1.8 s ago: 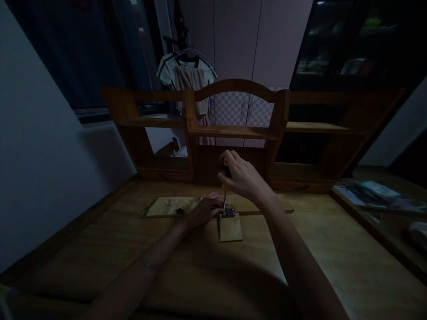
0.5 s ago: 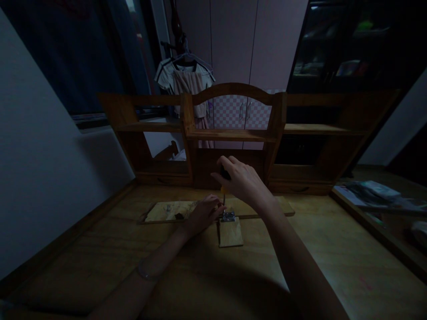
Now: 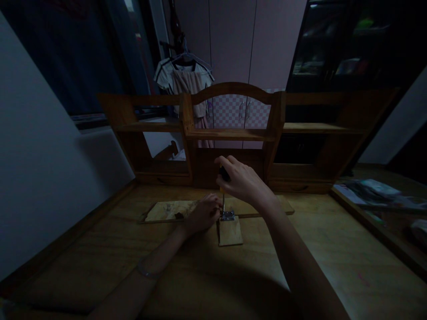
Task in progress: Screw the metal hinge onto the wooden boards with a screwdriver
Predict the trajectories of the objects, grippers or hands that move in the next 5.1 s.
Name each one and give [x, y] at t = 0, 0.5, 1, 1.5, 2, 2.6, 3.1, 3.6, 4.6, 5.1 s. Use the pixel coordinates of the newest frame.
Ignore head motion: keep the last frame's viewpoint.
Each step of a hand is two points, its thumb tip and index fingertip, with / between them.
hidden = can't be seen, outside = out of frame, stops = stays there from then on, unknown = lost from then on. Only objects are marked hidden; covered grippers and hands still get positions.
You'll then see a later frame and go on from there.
right hand: [220, 176]/[216, 165] [220, 173]/[217, 168] [219, 173]/[220, 166] [222, 175]/[216, 160] [221, 173]/[216, 162] [220, 173]/[214, 156] [222, 171]/[219, 164] stops

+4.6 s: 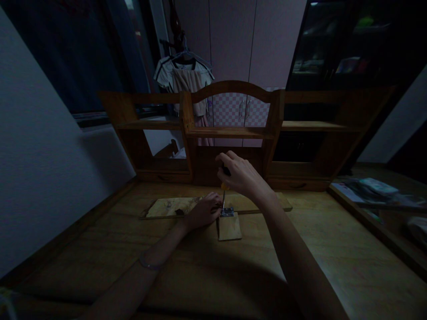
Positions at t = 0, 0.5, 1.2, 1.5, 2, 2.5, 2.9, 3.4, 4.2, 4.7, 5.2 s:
right hand: [221, 169]/[218, 163] [222, 170]/[217, 161] [220, 172]/[214, 155] [220, 170]/[215, 157] [220, 170]/[214, 157] [220, 168]/[215, 156] [218, 171]/[213, 157] [219, 173]/[212, 159] [218, 173]/[213, 160] [219, 170]/[216, 157] [220, 170]/[215, 157]

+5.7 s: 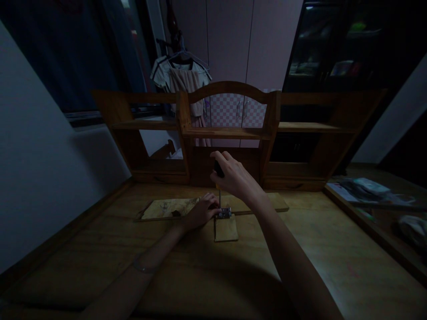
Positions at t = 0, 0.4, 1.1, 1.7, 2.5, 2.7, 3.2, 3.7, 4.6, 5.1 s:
yellow and black screwdriver: [220, 185] [220, 185] [219, 186] [219, 186] [235, 172] [241, 169] [246, 167] stops
right hand: [216, 172]/[211, 158] [216, 171]/[210, 157] [216, 172]/[211, 158] [216, 172]/[210, 160] [237, 157]/[233, 144] [245, 153]/[241, 141] [250, 151]/[247, 140] stops

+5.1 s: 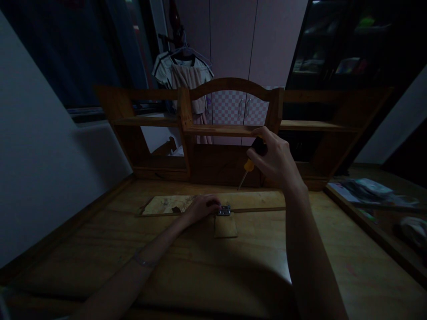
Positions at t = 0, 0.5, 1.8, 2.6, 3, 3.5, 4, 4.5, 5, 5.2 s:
yellow and black screwdriver: [250, 165] [249, 165] [257, 163] [237, 181] [233, 183] [233, 183] [233, 183] [233, 182] [231, 180] [230, 180]
left hand: [220, 207]/[220, 206] [221, 205]/[219, 204] [151, 186]/[147, 185] [230, 208]/[232, 204] stops
right hand: [254, 148]/[250, 136] [253, 149]/[250, 137] [260, 145]/[260, 132] [236, 167]/[237, 162] [231, 169]/[232, 164] [230, 168]/[232, 163] [231, 169]/[230, 165] [232, 167]/[232, 165] [225, 165]/[227, 157] [228, 165]/[227, 156]

